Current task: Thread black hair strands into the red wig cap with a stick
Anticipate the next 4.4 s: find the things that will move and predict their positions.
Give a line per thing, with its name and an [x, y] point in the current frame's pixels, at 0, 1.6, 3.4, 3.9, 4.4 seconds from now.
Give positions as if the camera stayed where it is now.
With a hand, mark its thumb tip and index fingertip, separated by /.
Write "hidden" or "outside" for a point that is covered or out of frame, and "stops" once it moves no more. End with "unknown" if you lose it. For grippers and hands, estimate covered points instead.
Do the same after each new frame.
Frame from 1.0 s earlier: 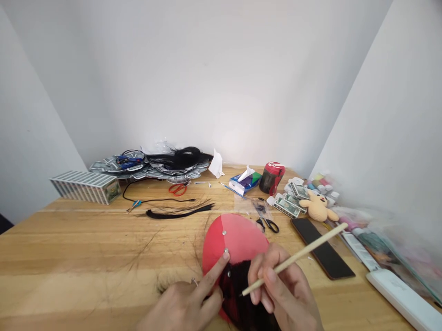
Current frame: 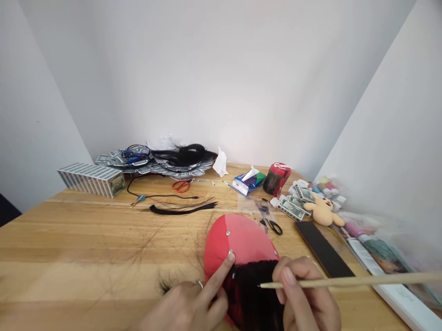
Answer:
long wooden stick: [352, 281] hidden [256, 298] outside [266, 329]
small lock of black hair: [166, 288] [166, 289] hidden [133, 230] [125, 227]

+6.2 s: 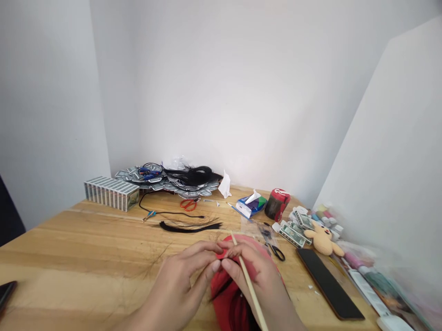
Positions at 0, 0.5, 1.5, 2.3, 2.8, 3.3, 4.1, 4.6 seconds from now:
long wooden stick: [250, 287] [310, 274] [235, 297] [287, 282] [265, 287] [241, 294] [246, 287] [256, 276]
small lock of black hair: [221, 289] [210, 241] [216, 238] [188, 227] [131, 204] [203, 250] [192, 240] [162, 190]
left hand: [219, 261]/[232, 267] [206, 230]/[190, 256] [212, 246]/[209, 266] [189, 228]/[173, 253] [135, 183]/[134, 205] [205, 246]/[198, 269] [196, 231]/[186, 257] [135, 196]/[141, 204]
right hand: [221, 258]/[218, 266] [245, 248]/[244, 270] [219, 291]/[224, 305] [252, 239]/[250, 249] [202, 327]/[202, 329] [223, 286]/[213, 273] [229, 259]/[228, 271] [249, 240]/[245, 235]

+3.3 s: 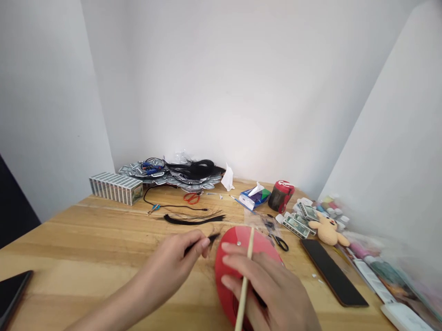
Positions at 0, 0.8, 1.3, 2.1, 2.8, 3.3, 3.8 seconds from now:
long wooden stick: [244, 283] [250, 276] [259, 266] [245, 283] [239, 284] [248, 289] [251, 286]
small lock of black hair: [206, 241] [195, 232] [163, 183] [223, 261] [213, 270] [228, 270] [227, 268]
left hand: [208, 237]/[201, 259] [198, 223]/[189, 248] [135, 189]/[142, 197] [219, 255]/[221, 271] [216, 276]/[223, 239] [230, 277]/[242, 277] [227, 267]/[224, 292]
right hand: [226, 276]/[216, 264] [232, 250]/[231, 262] [253, 231]/[248, 227] [232, 262]/[224, 268] [237, 266]/[226, 280] [232, 277]/[226, 294] [231, 267]/[231, 284]

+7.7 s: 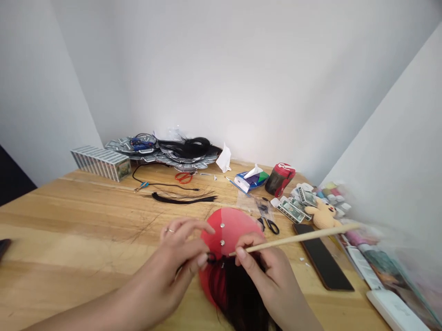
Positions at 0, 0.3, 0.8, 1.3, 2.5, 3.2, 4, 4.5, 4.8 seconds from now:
long wooden stick: [294, 239] [288, 240] [289, 237] [289, 237] [282, 230] [294, 239] [301, 244] [299, 248] [299, 251]
small lock of black hair: [209, 257] [212, 215] [232, 251] [225, 254] hidden [224, 261] [223, 261] [213, 244] [213, 244]
left hand: [200, 250]/[206, 267] [202, 210]/[204, 230] [234, 247]/[217, 263] [226, 252]/[213, 266] [201, 271]/[212, 285] [214, 270]/[223, 285] [217, 263]/[227, 275] [219, 240]/[222, 259] [219, 238]/[219, 259]

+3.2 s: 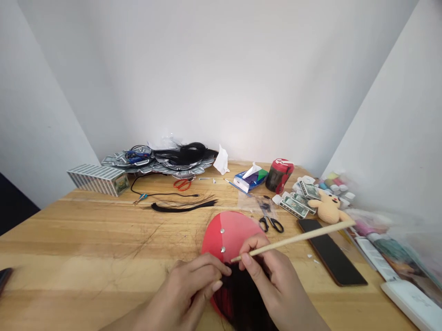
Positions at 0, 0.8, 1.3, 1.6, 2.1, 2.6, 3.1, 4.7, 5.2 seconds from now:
long wooden stick: [294, 240] [301, 245] [300, 248] [300, 252] [295, 247] [285, 237] [277, 230] [369, 262] [340, 244]
small lock of black hair: [225, 269] [224, 270] [211, 254] [211, 253] [212, 252] [214, 256] [216, 259] hidden hidden
left hand: [215, 281]/[226, 296] [217, 273]/[229, 285] [216, 250]/[222, 268] [215, 248]/[219, 269] [216, 247]/[218, 266] [219, 251]/[218, 270] [221, 254]/[222, 274] [230, 301]/[239, 309] unknown
right hand: [245, 250]/[240, 265] [244, 253]/[240, 267] [242, 251]/[238, 270] [241, 255]/[236, 273] [240, 254]/[236, 273] [239, 250]/[239, 274] [237, 248]/[240, 272] [301, 258]/[291, 277] [303, 242]/[297, 258]

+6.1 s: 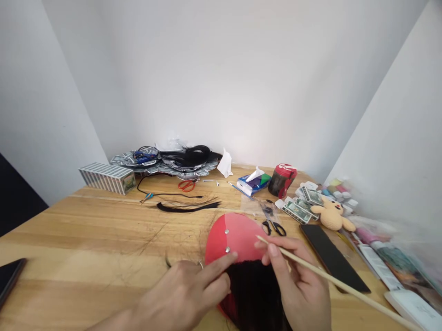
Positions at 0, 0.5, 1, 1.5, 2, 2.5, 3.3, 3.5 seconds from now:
long wooden stick: [337, 282] [277, 287] [274, 289] [276, 291] [288, 291] [277, 228] [264, 216] [267, 217]
small lock of black hair: [168, 264] [170, 268] [169, 270] [168, 270] [167, 272] [165, 271] [216, 275] [217, 275]
left hand: [210, 276]/[222, 289] [226, 302]/[224, 296] [225, 300]/[225, 295] [217, 302]/[225, 295] [217, 295]/[226, 293] [216, 294]/[229, 295] [228, 264]/[231, 290] [226, 262]/[233, 283]
right hand: [271, 246]/[265, 244] [251, 264]/[248, 274] [249, 266]/[248, 279] [247, 264]/[246, 278] [249, 265]/[248, 275] [240, 241]/[246, 263] [237, 231]/[245, 251] [238, 230]/[247, 251]

